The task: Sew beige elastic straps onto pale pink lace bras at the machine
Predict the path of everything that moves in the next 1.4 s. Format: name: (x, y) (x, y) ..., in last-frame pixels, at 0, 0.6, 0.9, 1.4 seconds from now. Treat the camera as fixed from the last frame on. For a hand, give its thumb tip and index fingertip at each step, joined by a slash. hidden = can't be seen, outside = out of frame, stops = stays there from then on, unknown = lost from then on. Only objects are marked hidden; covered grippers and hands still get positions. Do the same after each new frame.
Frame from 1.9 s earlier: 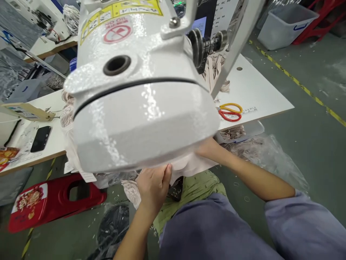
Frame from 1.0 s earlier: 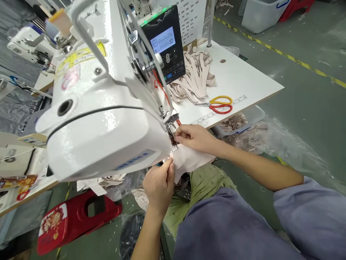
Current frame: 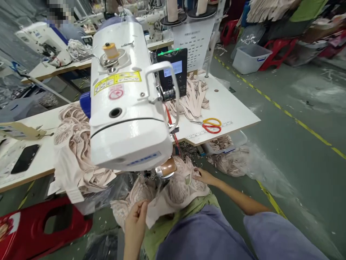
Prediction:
pale pink lace bra: (178, 189) (197, 196) (192, 194) (184, 203)
left hand: (146, 199)/(146, 200) (203, 197)/(191, 207) (185, 189)/(180, 200) (177, 189)/(176, 194)
right hand: (192, 173)/(196, 173) (192, 135)/(192, 133) (183, 102)/(185, 103) (188, 170)/(184, 155)

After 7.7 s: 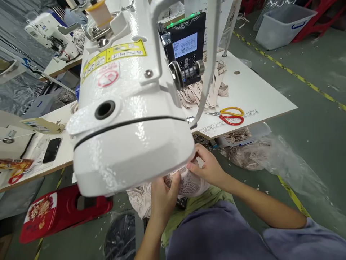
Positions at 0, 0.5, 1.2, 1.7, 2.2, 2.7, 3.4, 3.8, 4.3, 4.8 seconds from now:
pale pink lace bra: (188, 183) (186, 179) (203, 224) (177, 193) (169, 197) (183, 198) (186, 192) (177, 188) (167, 187) (170, 191)
beige elastic strap: hidden hidden (192, 193) (108, 197) (149, 193) (178, 194) (182, 189) (167, 175) (174, 179) (182, 206)
left hand: (175, 172)/(169, 167) (177, 174)/(164, 173) (182, 200)/(186, 212) (59, 203)/(60, 205) (150, 191)/(155, 196) (180, 196)/(182, 201) (181, 194)/(184, 188) (195, 219)/(193, 191) (175, 187)/(168, 177) (184, 203)/(188, 197)
right hand: (185, 162)/(188, 157) (187, 170)/(188, 158) (194, 210)/(198, 214) (209, 183)/(213, 183) (176, 192)/(178, 192) (174, 202)/(178, 196) (178, 195)/(180, 191) (180, 177)/(179, 175) (181, 185)/(183, 186) (188, 209)/(186, 201)

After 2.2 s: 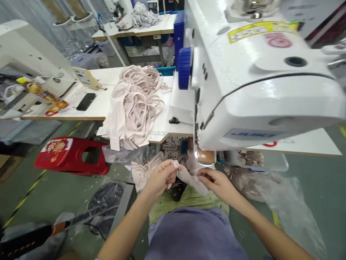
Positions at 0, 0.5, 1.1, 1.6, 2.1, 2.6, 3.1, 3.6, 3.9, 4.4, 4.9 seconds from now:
pale pink lace bra: (192, 177) (204, 184) (205, 181) (196, 175) (186, 170) (191, 173) (189, 171) (190, 171) (190, 169) (189, 172) (195, 169)
beige elastic strap: (176, 165) (200, 178) (201, 176) (189, 160) (195, 166) (199, 190) (190, 199) (195, 201) (200, 194) (209, 179) (211, 179)
left hand: (180, 164)/(179, 171) (202, 180)/(200, 186) (199, 180)/(202, 177) (208, 205)/(207, 184) (196, 173)/(188, 163) (203, 188)/(207, 185) (198, 169)/(195, 167) (206, 177)/(200, 163) (204, 174)/(202, 162) (204, 179)/(203, 172) (208, 179)/(206, 178)
right hand: (198, 176)/(197, 178) (199, 181)/(196, 180) (201, 179)/(198, 178) (203, 166)/(200, 165) (201, 174)/(200, 176) (203, 194)/(203, 188) (209, 180)/(206, 182) (205, 175)/(206, 179) (207, 176)/(202, 177) (207, 180)/(206, 183) (209, 180)/(209, 184)

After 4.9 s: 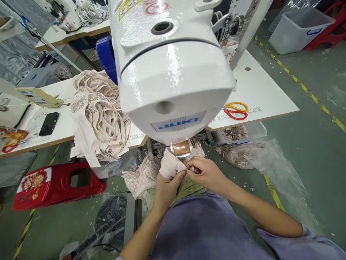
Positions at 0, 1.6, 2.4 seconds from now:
pale pink lace bra: (173, 165) (177, 162) (157, 157)
beige elastic strap: (189, 169) (194, 166) (186, 146)
left hand: (186, 170)/(186, 169) (189, 168)/(183, 172) (174, 191)/(164, 153)
right hand: (188, 170)/(189, 174) (189, 170)/(188, 171) (189, 150)/(197, 148)

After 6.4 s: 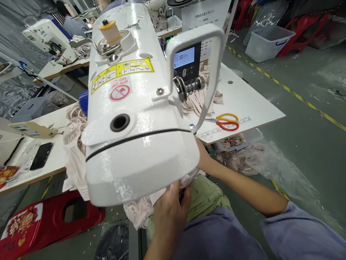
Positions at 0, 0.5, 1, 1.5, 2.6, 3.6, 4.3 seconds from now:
pale pink lace bra: (181, 183) (173, 182) (200, 203) (185, 188) (178, 193) (184, 191) (171, 189)
beige elastic strap: hidden hidden (195, 184) (182, 195) (184, 194) (173, 191) (171, 194)
red and yellow scissors: (224, 121) (224, 121) (224, 121) (224, 121) (224, 121) (225, 133) (198, 203)
left hand: (181, 187)/(173, 168) (180, 190)/(157, 174) (197, 236)/(197, 213) (184, 194)/(188, 208) (179, 195)/(183, 202) (175, 190)/(176, 200) (173, 192)/(175, 204)
right hand: (177, 146)/(174, 140) (185, 161)/(183, 158) (197, 196)/(198, 199) (187, 191)/(185, 191) (183, 193)/(180, 188) (218, 131)/(220, 129) (203, 203)/(196, 195)

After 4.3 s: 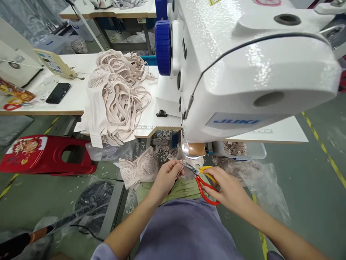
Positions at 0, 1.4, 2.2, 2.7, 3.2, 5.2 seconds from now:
pale pink lace bra: (183, 160) (176, 162) (203, 171) (201, 177) (198, 190) (184, 163)
beige elastic strap: (181, 164) (165, 160) (216, 149) (215, 152) (221, 162) hidden
red and yellow scissors: (203, 180) (226, 168) hidden hidden hidden (253, 114)
left hand: (185, 163)/(183, 173) (173, 160)/(169, 172) (189, 178)/(188, 165) unknown
right hand: (205, 182)/(202, 174) (221, 164)/(222, 159) (211, 155)/(212, 160) (217, 164)/(205, 166) (216, 170)/(203, 171) unknown

